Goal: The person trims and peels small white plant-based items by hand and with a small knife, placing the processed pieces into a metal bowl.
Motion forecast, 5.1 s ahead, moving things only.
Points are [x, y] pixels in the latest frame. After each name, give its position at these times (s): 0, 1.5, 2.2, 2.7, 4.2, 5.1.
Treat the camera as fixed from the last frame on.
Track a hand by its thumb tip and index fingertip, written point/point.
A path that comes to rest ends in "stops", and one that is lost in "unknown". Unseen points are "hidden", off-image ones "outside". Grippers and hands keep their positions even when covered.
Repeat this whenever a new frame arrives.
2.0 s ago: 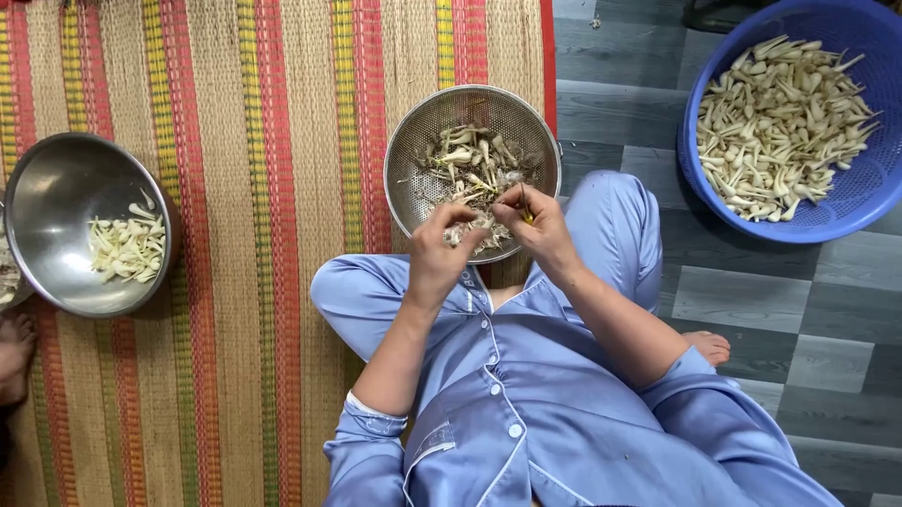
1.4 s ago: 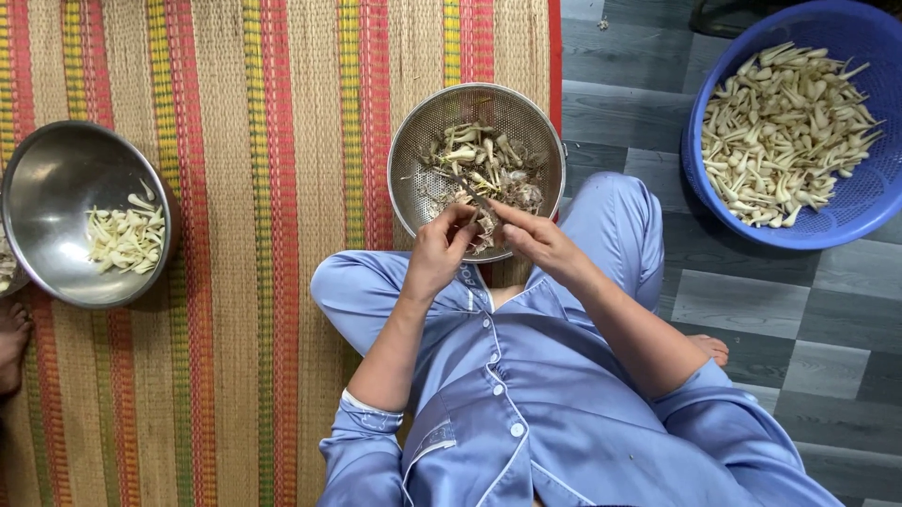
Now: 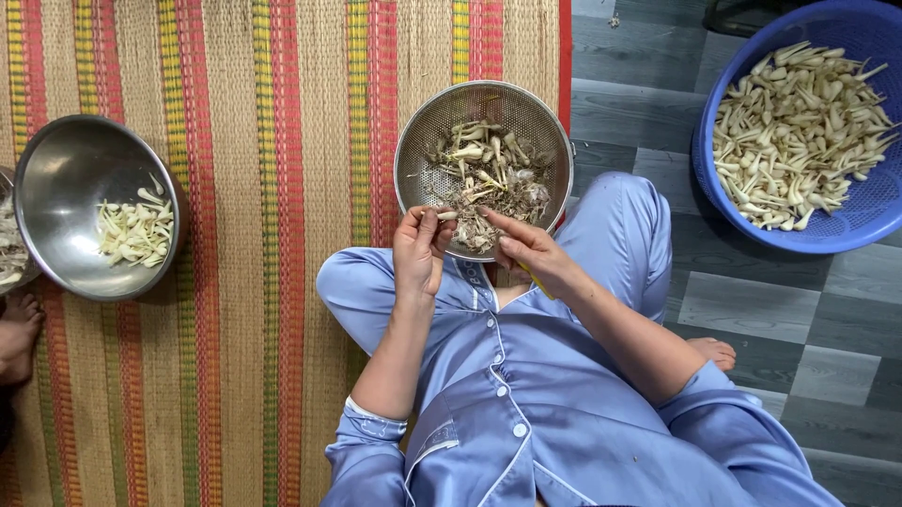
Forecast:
small white bulb with stem: [445, 215] [471, 232] [488, 244] [467, 225] [471, 228] [464, 234]
left hand: [429, 209]/[432, 210] [477, 240]/[467, 221] [492, 252]/[486, 235] [467, 228]/[466, 212] [467, 229]/[470, 218] [464, 230]/[467, 229]

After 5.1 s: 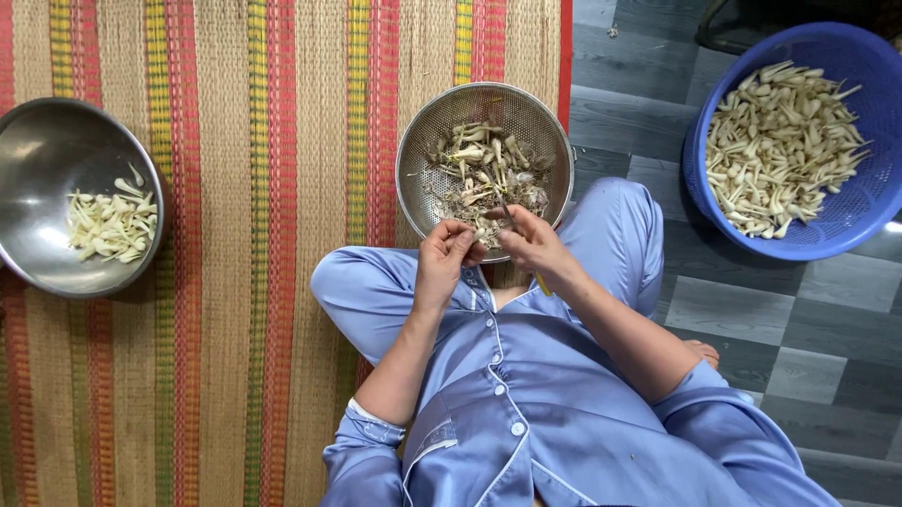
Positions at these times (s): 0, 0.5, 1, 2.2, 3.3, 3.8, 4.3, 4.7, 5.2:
small knife with yellow handle: [519, 237] [507, 223] [518, 213] [513, 235] [614, 185] [505, 191] [512, 177] [509, 174] [528, 184]
small white bulb with stem: [471, 234] [447, 234] [459, 218] [481, 236] hidden hidden hidden hidden hidden
small white bulb with stem: hidden hidden hidden hidden hidden [471, 196] [473, 188] [473, 183] [490, 177]
left hand: [471, 229]/[474, 229] [442, 224]/[449, 248] [455, 209]/[465, 210] [478, 234]/[488, 243] [467, 200]/[467, 191] [465, 211]/[463, 194] [446, 196]/[439, 187] [456, 208]/[450, 196] [442, 193]/[435, 171]
right hand: [498, 232]/[489, 210] [483, 231]/[480, 223] [496, 217]/[494, 219] [487, 241]/[486, 231] [592, 172]/[591, 163] [476, 190]/[478, 183] [491, 174]/[488, 170] [486, 169]/[488, 165] [501, 177]/[500, 169]

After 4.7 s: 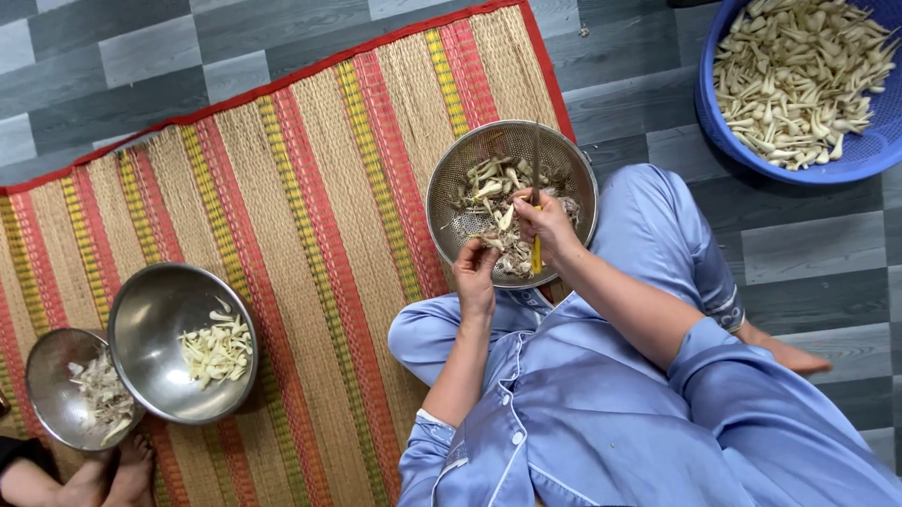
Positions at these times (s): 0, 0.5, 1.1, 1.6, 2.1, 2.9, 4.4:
small knife with yellow handle: [536, 199] [557, 204] [556, 217] [578, 213] [585, 210] [583, 221] [615, 192]
small white bulb with stem: [506, 218] [520, 210] [528, 230] [543, 223] [541, 229] [547, 230] [564, 215]
left hand: [498, 246]/[489, 237] [480, 235]/[468, 218] [530, 242]/[533, 234] [543, 239]/[542, 235] [522, 241]/[524, 238] [541, 236]/[542, 228] [474, 251]/[475, 246]
right hand: [513, 201]/[513, 197] [529, 206]/[526, 199] [530, 225]/[528, 219] [549, 218]/[543, 211] [557, 217]/[551, 213] [560, 231]/[553, 227] [587, 211]/[579, 203]

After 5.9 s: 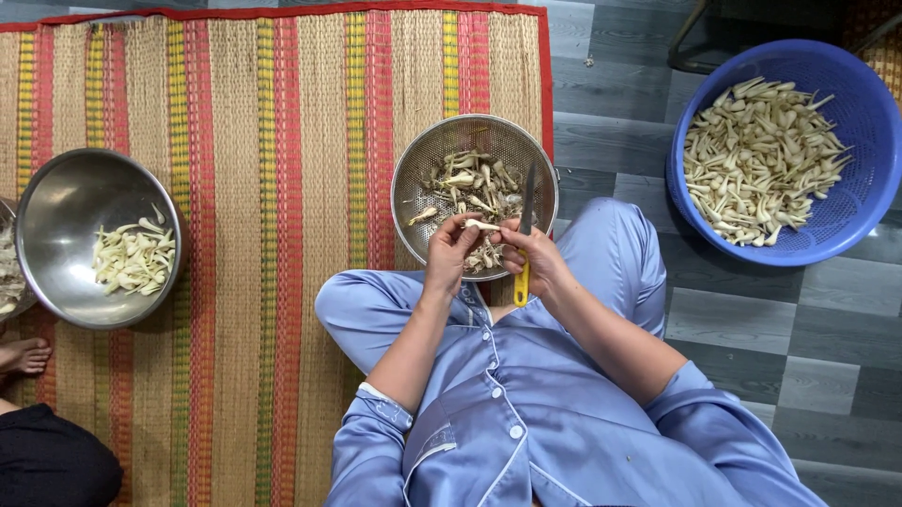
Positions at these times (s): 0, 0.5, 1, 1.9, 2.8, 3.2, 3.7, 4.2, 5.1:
small knife with yellow handle: [526, 232] [500, 257] [498, 262] [510, 268] [482, 251] [492, 255] [500, 264] stops
small white bulb with stem: [482, 225] [462, 225] [459, 229] [452, 234] [459, 249] [461, 248] [465, 247] [471, 252] [464, 256]
left hand: [476, 225]/[475, 212] [451, 226]/[452, 222] [455, 231]/[451, 229] [445, 233]/[447, 215] [458, 254]/[458, 241] [467, 252]/[459, 238] [468, 253]/[460, 242] [472, 257]/[463, 247] [471, 263]/[460, 242]
right hand: [501, 229]/[500, 225] [494, 241]/[485, 213] [492, 246]/[481, 227] [502, 251]/[497, 224] [486, 259]/[466, 230] [494, 254]/[471, 235] [492, 258]/[471, 238] [486, 259]/[471, 246] [503, 252]/[485, 225]

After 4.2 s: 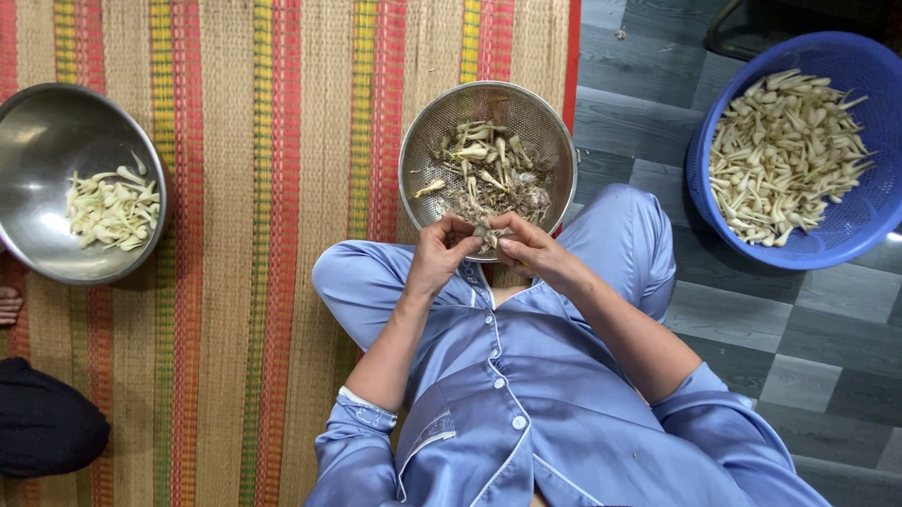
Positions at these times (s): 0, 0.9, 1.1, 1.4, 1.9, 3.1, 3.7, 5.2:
small knife with yellow handle: [507, 245] [513, 245] [495, 238] [493, 242] [492, 236] [495, 228] [490, 231] [731, 177]
small white bulb with stem: [486, 234] [479, 237] [468, 234] [459, 237] [461, 231] [468, 224] [470, 233] hidden
left hand: [488, 239]/[479, 227] [486, 245]/[476, 221] [484, 241]/[467, 217] [480, 242]/[461, 224] [477, 237]/[456, 240] [464, 221]/[468, 210] [478, 230]/[474, 222] [397, 239]/[390, 222]
right hand: [501, 242]/[485, 227] [519, 236]/[502, 206] [508, 253]/[487, 220] [503, 256]/[481, 214] [499, 253]/[477, 221] [505, 246]/[492, 205] [495, 242]/[478, 211] [730, 152]/[726, 162]

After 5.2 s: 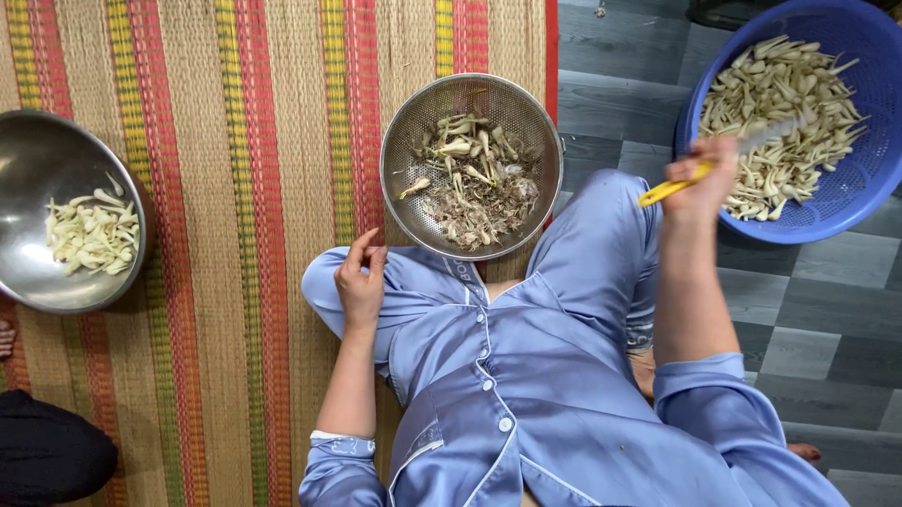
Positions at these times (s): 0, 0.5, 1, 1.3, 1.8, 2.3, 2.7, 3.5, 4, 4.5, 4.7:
small knife with yellow handle: [719, 159] [479, 173] [504, 188] [516, 204] [515, 234] [493, 236] [489, 241] [525, 223] [491, 234] stops
small white bulb with long stem: hidden hidden [482, 188] [484, 198] [466, 227] [468, 236] [471, 247] [466, 245] [470, 244] stops
left hand: [383, 247]/[374, 231] [379, 256]/[378, 245] [377, 254]/[377, 246] [384, 244]/[383, 234] [460, 224]/[456, 206] [460, 229]/[458, 210] [470, 236]/[469, 219] [456, 237]/[463, 218] [463, 239]/[461, 218] [465, 242]/[466, 225] [466, 241]/[467, 222]
right hand: [717, 133]/[714, 145] [481, 187]/[489, 183] [484, 195]/[484, 194] [490, 206]/[490, 206] [486, 246]/[485, 240] [480, 252]/[492, 249] [478, 255]/[495, 256] [506, 224]/[508, 235] [476, 245]/[493, 249] [482, 253]/[496, 249] [485, 253]/[495, 249]

